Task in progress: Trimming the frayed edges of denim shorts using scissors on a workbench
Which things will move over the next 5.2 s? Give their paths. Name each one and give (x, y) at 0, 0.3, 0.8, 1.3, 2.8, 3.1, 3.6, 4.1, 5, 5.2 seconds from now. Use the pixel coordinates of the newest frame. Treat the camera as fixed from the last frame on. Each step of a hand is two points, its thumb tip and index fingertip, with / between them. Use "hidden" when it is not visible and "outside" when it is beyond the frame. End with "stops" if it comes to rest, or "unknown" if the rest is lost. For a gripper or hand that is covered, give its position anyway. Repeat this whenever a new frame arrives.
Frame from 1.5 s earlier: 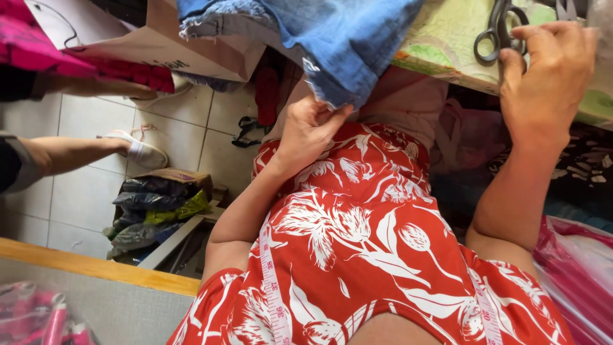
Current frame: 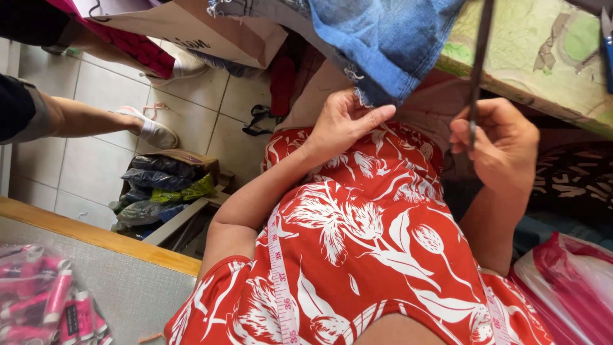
blue denim shorts: (388, 34) (387, 45) (392, 52) (392, 55) (391, 64) (389, 61) (390, 52) (393, 0) outside outside
large black scissors: (477, 77) (441, 91) (426, 158) (430, 162) (412, 158) (408, 142) (412, 149) (415, 149) (420, 140) (419, 137)
left hand: (390, 110)/(394, 99) (377, 97)/(375, 96) (386, 103)/(385, 94) (400, 98)/(394, 100) (385, 112)/(381, 103) (386, 111)/(383, 103) (389, 112)/(386, 99) (349, 70)/(345, 61) (317, 23)/(304, 17) (303, 31)/(292, 40)
right hand: (455, 120)/(464, 117) (432, 133)/(438, 134) (436, 199)/(434, 188) (440, 198)/(434, 195) (411, 199)/(431, 198) (414, 182)/(424, 182) (409, 190)/(420, 191) (414, 186)/(427, 186) (430, 182)/(446, 182) (428, 176)/(446, 177)

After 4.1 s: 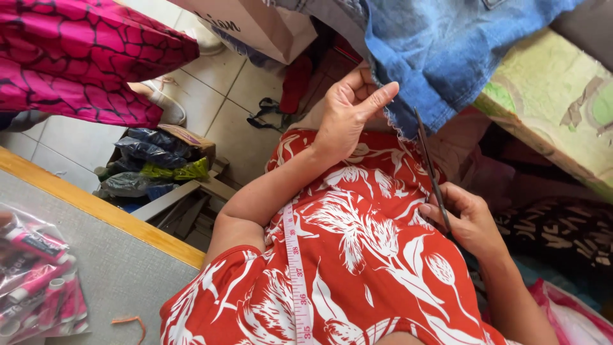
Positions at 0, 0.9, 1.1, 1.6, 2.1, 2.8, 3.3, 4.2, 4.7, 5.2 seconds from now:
blue denim shorts: (450, 34) (456, 22) (448, 11) outside outside outside (456, 22) (432, 79) stops
large black scissors: (432, 174) (438, 167) (438, 165) (435, 162) (437, 162) (437, 161) (439, 163) (442, 173) (446, 164) (446, 164)
left hand: (395, 88)/(391, 79) (378, 39)/(363, 29) (363, 43)/(349, 49) (344, 30)/(336, 16) outside (319, 18)/(330, 34) (352, 30)/(348, 14) (421, 119)/(416, 113) (419, 126)/(410, 107) (418, 132)/(409, 114)
right hand: (422, 209)/(434, 212) (436, 208)/(451, 211) (435, 202)/(452, 207) (433, 198)/(454, 202) (435, 196)/(461, 201) (435, 195)/(452, 195) (434, 196)/(459, 199) (442, 209)/(456, 211) (449, 203)/(467, 201) (453, 204)/(467, 203)

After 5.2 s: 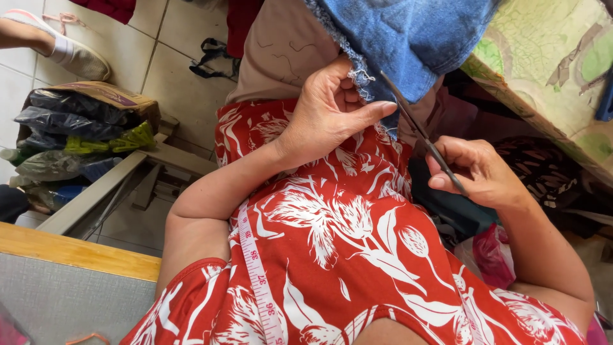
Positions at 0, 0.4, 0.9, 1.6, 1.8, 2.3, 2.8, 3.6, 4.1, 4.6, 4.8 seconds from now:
blue denim shorts: (407, 31) (409, 33) (407, 37) outside outside outside (412, 19) (411, 26) (411, 9) outside outside
large black scissors: (421, 134) (416, 126) (419, 128) (416, 114) (415, 112) (413, 115) (412, 127) (415, 119) (413, 114) (419, 98) (428, 95)
left hand: (393, 107)/(382, 84) (393, 113)/(382, 69) (386, 92)/(374, 54) outside/(261, 3) outside outside (374, 61)/(362, 37) (366, 68)/(343, 30) (367, 75)/(352, 31) (317, 15)/outside outside
right hand: (428, 181)/(442, 177) (421, 174)/(438, 174) (440, 178)/(436, 172) (420, 164)/(435, 163) (417, 159)/(433, 161) (417, 167)/(434, 167) (413, 169)/(429, 171) (420, 169)/(438, 163) (417, 167)/(432, 159) (416, 152)/(438, 146) (422, 145)/(440, 136)

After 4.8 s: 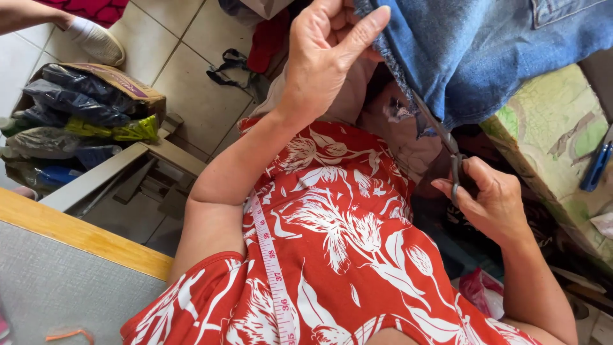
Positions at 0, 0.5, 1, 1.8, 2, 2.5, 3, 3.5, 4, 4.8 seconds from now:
blue denim shorts: (484, 43) (474, 56) (475, 61) (471, 58) (472, 56) (472, 47) (476, 36) (473, 27) stops
large black scissors: (448, 142) (442, 149) (440, 147) (442, 142) (441, 143) (439, 132) (438, 129) (435, 120) (435, 115) (427, 104)
left hand: (383, 16)/(384, 4) (395, 61)/(390, 37) (404, 83)/(392, 53) (406, 86)/(393, 58) (406, 86)/(392, 56) (406, 91)/(386, 66) (388, 46)/(377, 27) (386, 56)/(375, 28) (391, 59)/(384, 31) (390, 64)/(379, 32)
right hand: (437, 185)/(455, 179) (434, 189)/(453, 188) (441, 196)/(453, 194) (446, 191)/(460, 189) (441, 192)/(459, 193) (435, 182)/(458, 182) (436, 178)/(452, 180) (436, 172)/(457, 173) (435, 163)/(454, 166) (428, 153)/(449, 157)

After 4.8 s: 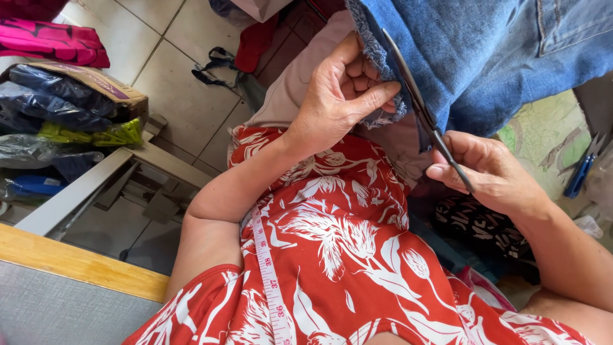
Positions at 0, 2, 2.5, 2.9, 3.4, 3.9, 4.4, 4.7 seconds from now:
blue denim shorts: (479, 53) hidden hidden hidden (484, 17) (491, 20) (488, 13) (477, 10)
large black scissors: (428, 123) (425, 113) (425, 113) (419, 118) (419, 121) (424, 121) (423, 107) (428, 112)
right hand: (429, 170)/(449, 174) (427, 162)/(457, 160) (426, 163)/(458, 162) (422, 165)/(452, 163) (423, 168)/(448, 167) (434, 169)/(441, 173) (432, 160)/(447, 164) (434, 164)/(456, 164)

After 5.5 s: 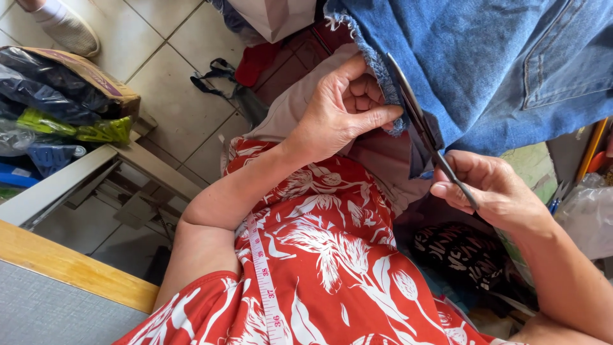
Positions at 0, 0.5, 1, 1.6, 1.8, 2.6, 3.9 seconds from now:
large black scissors: (429, 142) (425, 132) (426, 129) (424, 115) (422, 111) (428, 112) (441, 115)
left hand: (401, 112)/(394, 84) (395, 112)/(387, 78) (362, 42)/(355, 44) (370, 52)/(364, 22) (368, 53)/(361, 27) (380, 71)/(364, 28) (371, 37)/(380, 32)
right hand: (433, 186)/(449, 192) (427, 178)/(447, 182) (429, 171)/(445, 179) (438, 157)/(441, 169) (431, 158)/(442, 168) (435, 163)/(454, 169) (443, 172)/(482, 177)

